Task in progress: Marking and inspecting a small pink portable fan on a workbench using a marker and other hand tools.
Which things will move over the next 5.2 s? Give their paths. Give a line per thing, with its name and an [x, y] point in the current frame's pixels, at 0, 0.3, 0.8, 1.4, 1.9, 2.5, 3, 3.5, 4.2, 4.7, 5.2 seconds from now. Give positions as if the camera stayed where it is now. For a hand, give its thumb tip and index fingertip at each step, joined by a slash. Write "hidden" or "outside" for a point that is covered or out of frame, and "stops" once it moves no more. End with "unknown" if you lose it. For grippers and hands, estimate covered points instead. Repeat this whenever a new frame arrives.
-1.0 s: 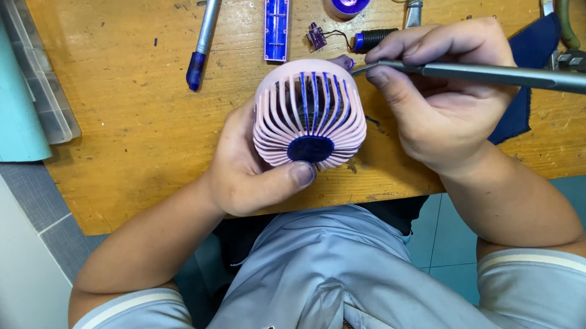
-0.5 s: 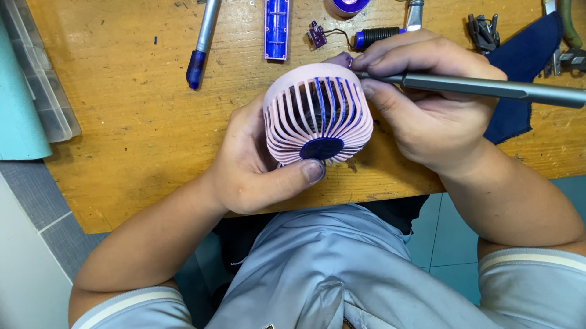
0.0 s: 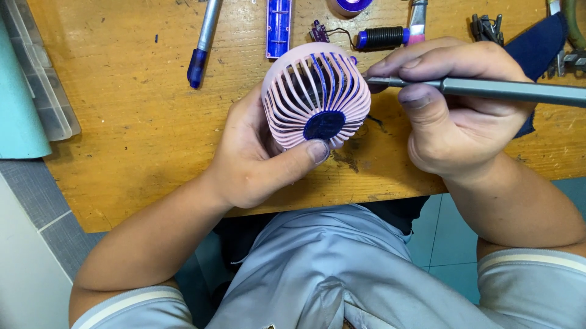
pink portable fan: [316, 97] [318, 97] [322, 105] [330, 108] [324, 104] [312, 117] [313, 126] [310, 122] [307, 117] [303, 118] [307, 122]
gray precision screwdriver: [494, 90] [486, 108] [487, 116] [499, 110] [492, 111] [466, 128] [462, 126] [457, 115] [467, 105] [460, 104] [462, 113]
left hand: [322, 148]/[320, 79] [326, 148]/[323, 76] [336, 153]/[323, 80] [346, 153]/[334, 78] [339, 153]/[317, 49] [258, 95]/[319, 43] [288, 113]/[337, 81] [285, 108]/[337, 81] [267, 77]/[346, 78] [263, 75]/[347, 90] [267, 82]/[346, 88]
right hand: [409, 86]/[410, 70] [388, 88]/[397, 76] [384, 87]/[388, 82] [394, 88]/[393, 81] [389, 82]/[391, 75] [364, 102]/[367, 90] [360, 110]/[365, 98] [357, 104]/[359, 95] [392, 99]/[373, 77] [387, 97]/[402, 80] [384, 100]/[393, 85]

